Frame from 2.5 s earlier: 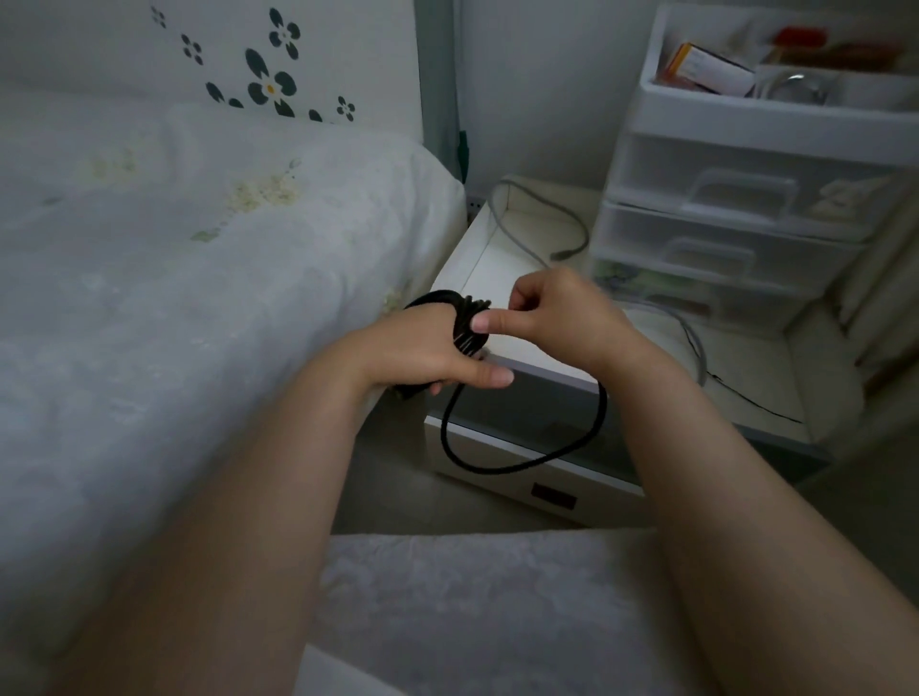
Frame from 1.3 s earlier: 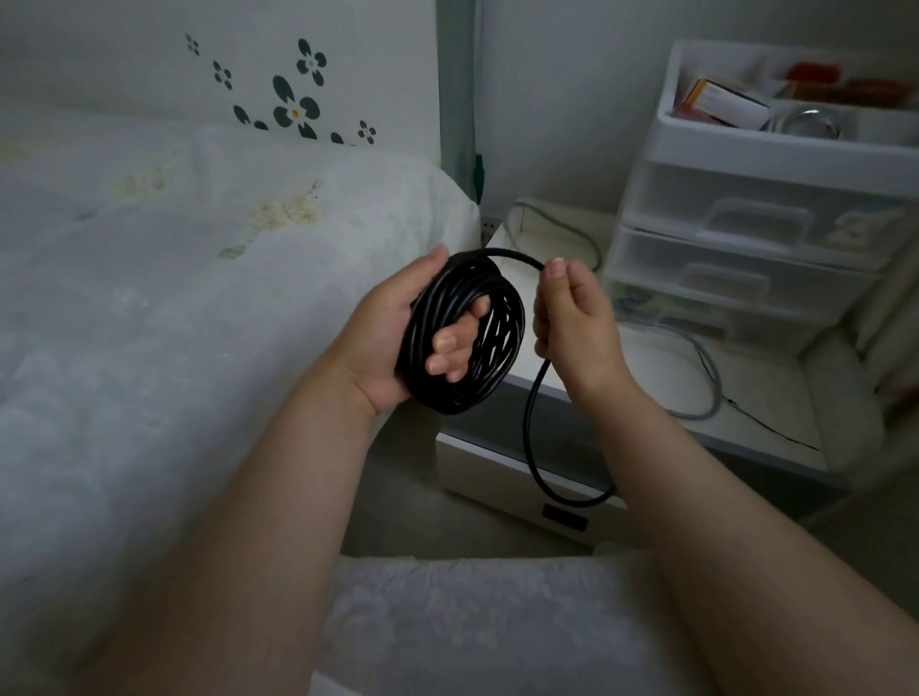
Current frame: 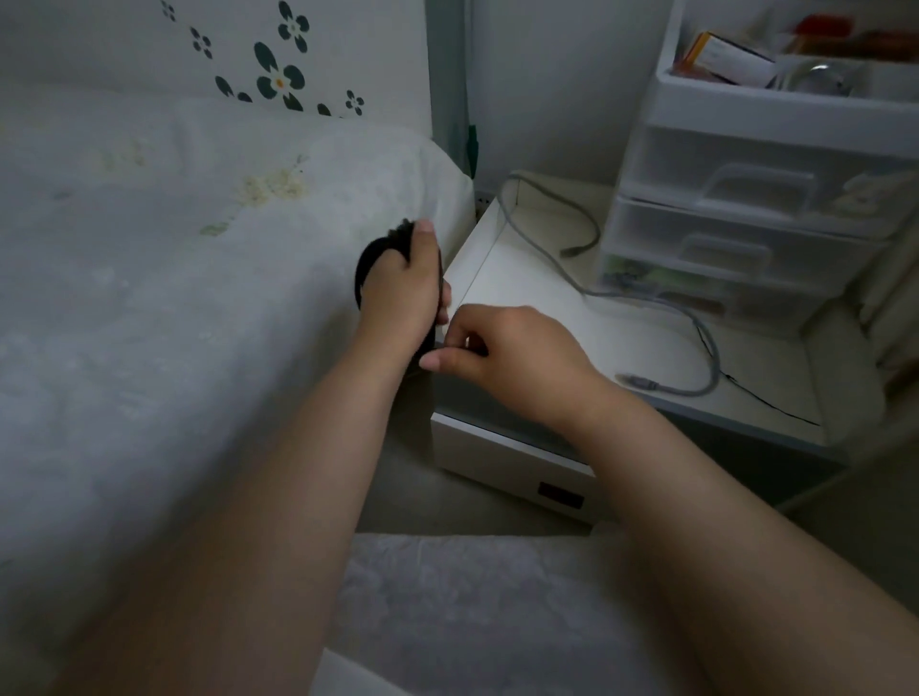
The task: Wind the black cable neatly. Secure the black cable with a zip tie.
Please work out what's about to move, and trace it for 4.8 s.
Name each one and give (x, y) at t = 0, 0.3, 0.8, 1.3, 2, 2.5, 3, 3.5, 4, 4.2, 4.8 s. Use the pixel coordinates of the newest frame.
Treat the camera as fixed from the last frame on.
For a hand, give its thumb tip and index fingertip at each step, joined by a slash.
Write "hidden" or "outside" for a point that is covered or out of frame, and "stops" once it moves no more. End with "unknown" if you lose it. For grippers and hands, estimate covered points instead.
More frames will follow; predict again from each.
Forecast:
black cable: (385, 255) (451, 368) (497, 360) (511, 331) (627, 356) (677, 377) (664, 372) (653, 335) (604, 309) (563, 296) (507, 266)
thin black tie: (768, 402) (768, 402) (768, 402) (768, 402) (768, 402) hidden hidden hidden (767, 236) (795, 208) (641, 235)
left hand: (421, 217)/(447, 279) (483, 235)/(493, 348) (531, 312)/(524, 335) (539, 275)/(528, 311) (657, 336)/(634, 359) (682, 289)/(708, 361) (691, 319)/(673, 353) (670, 278)/(656, 322) (615, 242)/(607, 289) (590, 256)/(573, 285) (505, 253)/(507, 271)
right hand: (421, 352)/(452, 350) (453, 344)/(485, 321) (512, 279)/(528, 290) (541, 237)/(502, 306) (649, 257)/(626, 323) (691, 278)/(680, 335) (722, 316)/(699, 332) (742, 378)/(742, 371) (772, 273)/(768, 256) (747, 233)/(745, 229) (601, 245)/(613, 251)

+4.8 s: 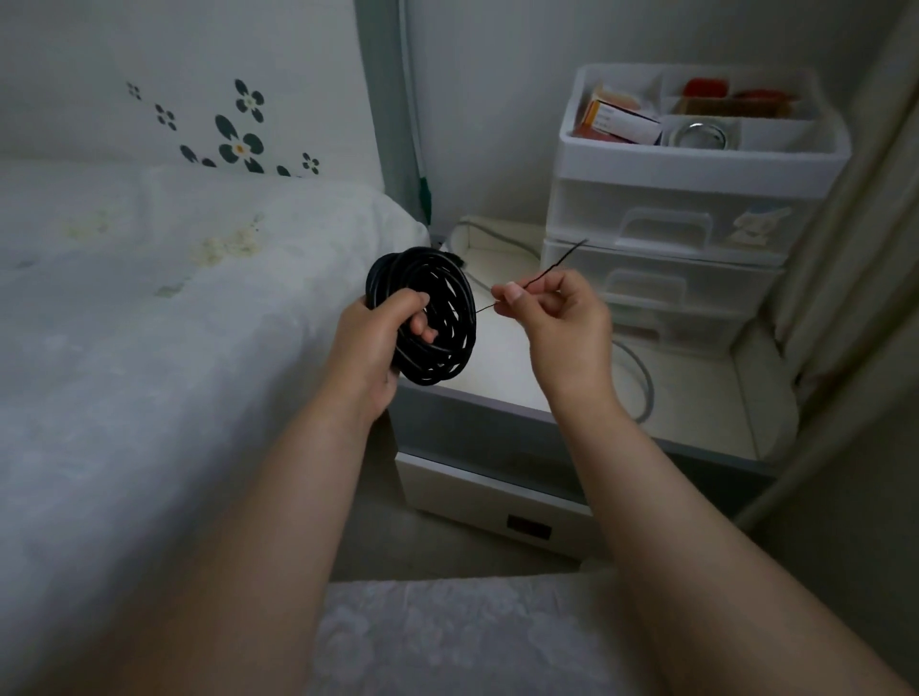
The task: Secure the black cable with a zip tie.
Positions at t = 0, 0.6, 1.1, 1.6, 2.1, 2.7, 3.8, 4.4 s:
black cable: (427, 313) (423, 300) (430, 301) (439, 310) (450, 322) (438, 322) (462, 413) (444, 400)
thin black tie: (528, 283) (449, 303) (466, 304) (465, 335) (373, 332) (463, 334) (434, 372) (420, 326)
left hand: (426, 301)/(425, 318) (439, 315)/(432, 333) (447, 330)/(439, 340) (461, 337)/(448, 332) (470, 347)/(443, 342) (453, 346)/(446, 349) (462, 436)/(461, 411) (457, 403)/(443, 406)
right hand: (508, 289)/(519, 295) (439, 299)/(445, 306) (447, 323)/(444, 323) (460, 335)/(455, 336) (459, 354)/(455, 346) (458, 337)/(454, 337) (447, 422)/(422, 355) (435, 377)/(417, 336)

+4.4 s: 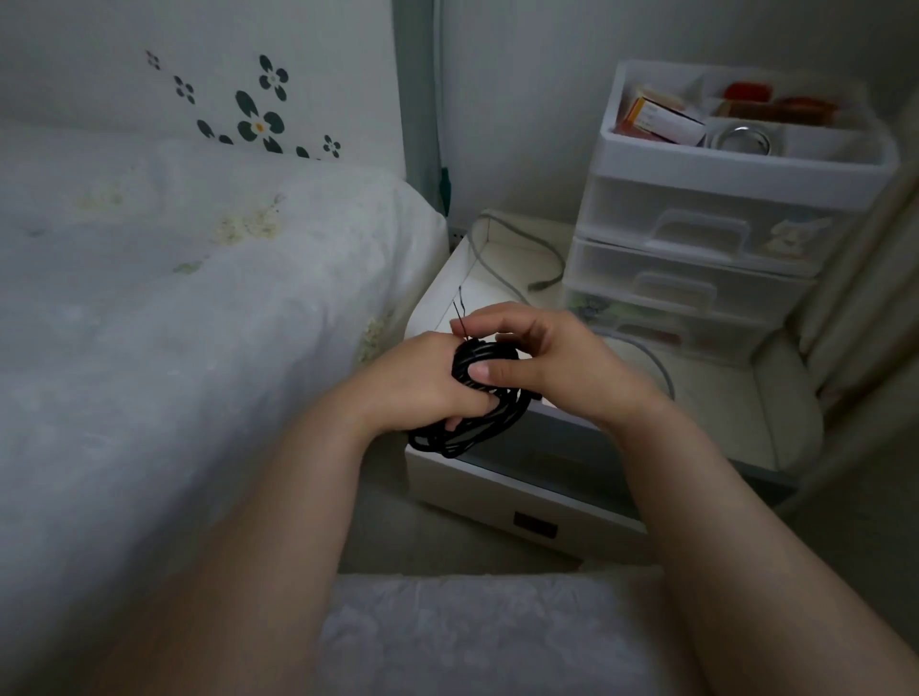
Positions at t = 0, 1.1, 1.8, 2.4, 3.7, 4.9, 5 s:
black cable: (480, 395) (458, 354) (415, 324) (396, 320) (430, 344) (400, 307) (405, 307)
thin black tie: (464, 319) (459, 320) (480, 333) (451, 321) (457, 344) (451, 322) (453, 335)
left hand: (491, 399)/(477, 401) (485, 373)/(471, 370) (480, 347)/(451, 333) (451, 331)/(425, 323) (464, 352)/(435, 364) (449, 325)/(425, 302) (454, 332)/(430, 310)
right hand: (472, 371)/(455, 328) (460, 330)/(461, 330) (470, 342)/(487, 337) (456, 321)/(450, 321) (468, 348)/(456, 338) (469, 320)/(434, 299) (468, 329)/(440, 309)

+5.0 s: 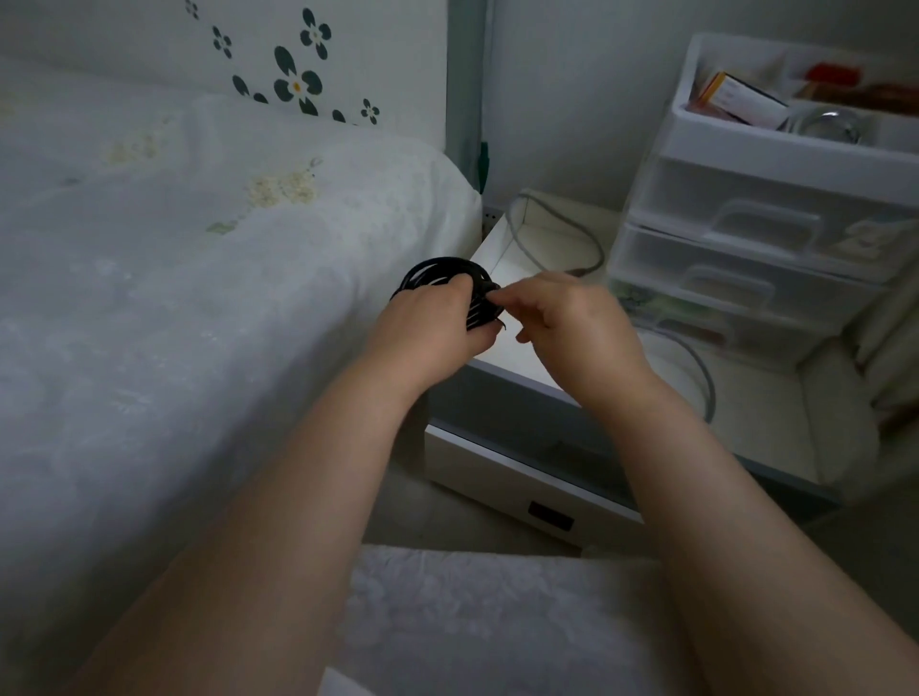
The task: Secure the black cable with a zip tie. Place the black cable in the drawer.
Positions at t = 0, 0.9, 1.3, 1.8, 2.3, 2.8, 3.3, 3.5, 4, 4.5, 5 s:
black cable: (449, 283) (459, 275) (465, 286) (461, 302) (460, 285) (509, 304) (545, 334) (558, 314) (599, 270) (610, 260) (763, 170)
thin black tie: (500, 316) (503, 292) (505, 281) (506, 321) hidden hidden hidden hidden hidden hidden hidden
translucent plastic drawer with sticker: (768, 220) (768, 220) (768, 220) (768, 220) (768, 220) (768, 220) (768, 220) (781, 213) (817, 236) outside outside
left hand: (501, 313)/(475, 289) (498, 334)/(481, 316) (506, 304)/(483, 300) (501, 336)/(480, 331) (521, 305)/(485, 301) (540, 332)/(527, 311) (589, 306)/(554, 337) (605, 265)/(561, 318) (559, 153)/(604, 237) (575, 160)/(607, 209) (577, 171)/(652, 234)
right hand: (517, 311)/(488, 288) (524, 300)/(525, 332) (516, 304)/(504, 286) (496, 326)/(523, 323) (514, 296)/(529, 343) (517, 285)/(544, 350) (695, 256)/(682, 260) (748, 214)/(738, 205) (760, 256)/(760, 246) (631, 342)/(671, 219) (770, 237)/(888, 105)

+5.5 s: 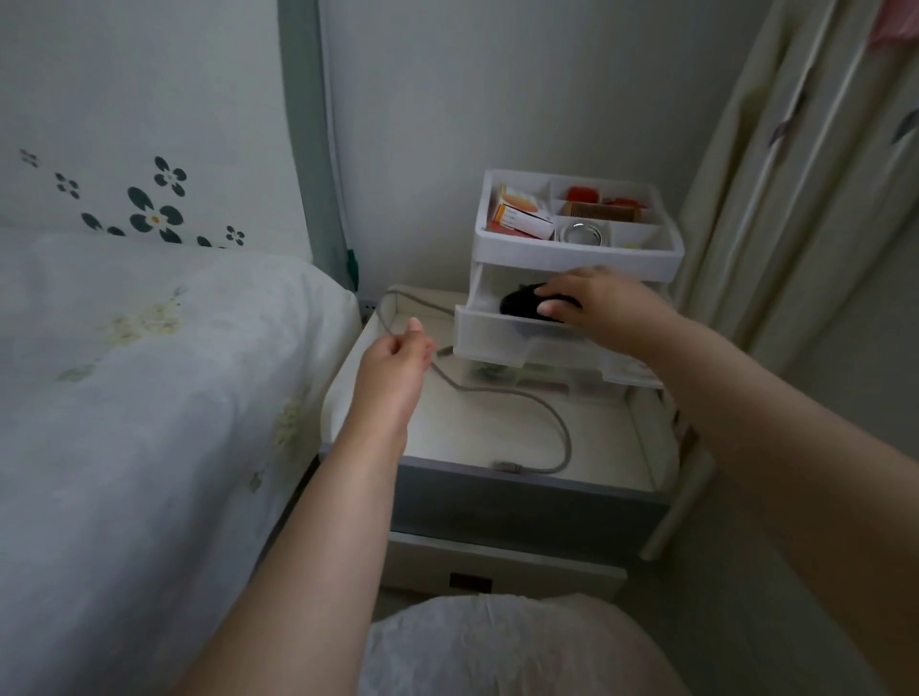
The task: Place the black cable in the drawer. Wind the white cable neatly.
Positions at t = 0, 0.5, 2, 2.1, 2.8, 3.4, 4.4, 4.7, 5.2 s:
black cable: (531, 301) (537, 283) hidden hidden hidden hidden hidden hidden hidden
translucent plastic drawer with sticker: (566, 339) (566, 314) (561, 299) stops
white-grey cable: (488, 389) (488, 389) (440, 397) (422, 384) (324, 375) (315, 429) (322, 413) (320, 417) (312, 427)
left hand: (418, 318)/(435, 341) (418, 325)/(434, 340) (448, 379)/(434, 396) (455, 386)/(439, 417) (305, 326)/(349, 328) (310, 346)/(327, 365) (368, 369)/(406, 411) (351, 346)/(391, 344) (331, 347)/(346, 378)
right hand: (538, 312)/(535, 282) (547, 306)/(552, 281) (464, 405)/(465, 383) (443, 370)/(438, 360) (411, 368)/(418, 383) (366, 429)/(364, 416) (392, 363)/(381, 385) (365, 391)/(353, 391) (344, 440)/(346, 452)

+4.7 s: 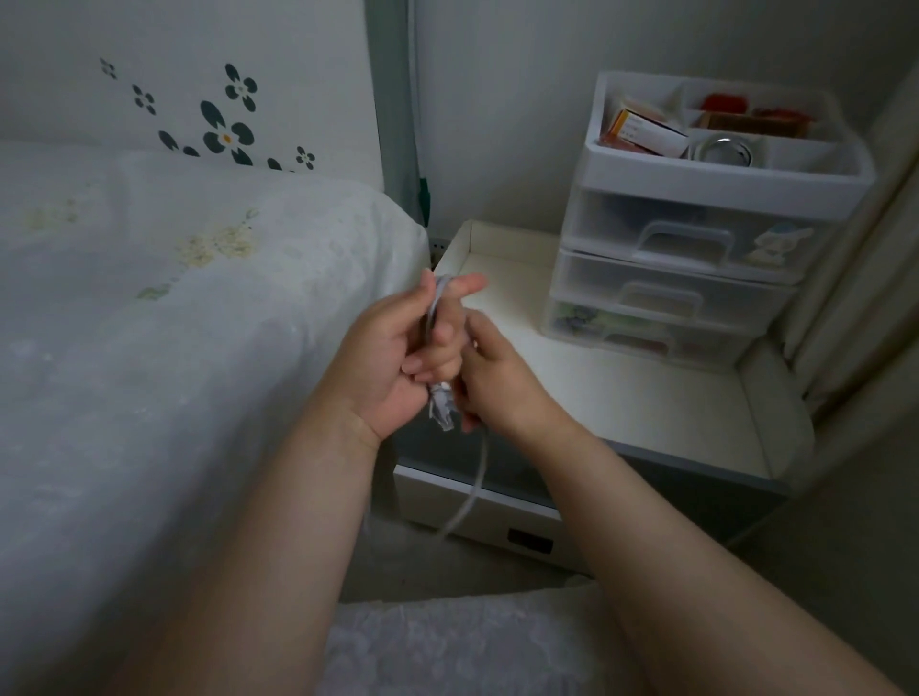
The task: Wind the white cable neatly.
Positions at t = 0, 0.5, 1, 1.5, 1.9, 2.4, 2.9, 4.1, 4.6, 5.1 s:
white-grey cable: (438, 352) (416, 363) (435, 333) (443, 366) (451, 354) (404, 346) (408, 306) (431, 346) (401, 356) (434, 354)
left hand: (440, 274)/(484, 276) (414, 276)/(431, 313) (447, 323)/(450, 327) (463, 332)/(467, 376) (448, 297)/(493, 322) (396, 261)/(413, 247) (434, 315)/(427, 302) (405, 268)/(439, 280) (372, 274)/(389, 288) (415, 281)/(456, 295)
right hand: (448, 331)/(433, 330) (422, 384)/(423, 398) (451, 352)/(457, 391) (474, 338)/(480, 335) (478, 309)/(450, 293) (424, 388)/(400, 360) (434, 382)/(429, 382) (458, 330)/(446, 304) (415, 370)/(417, 358) (420, 378)/(452, 333)

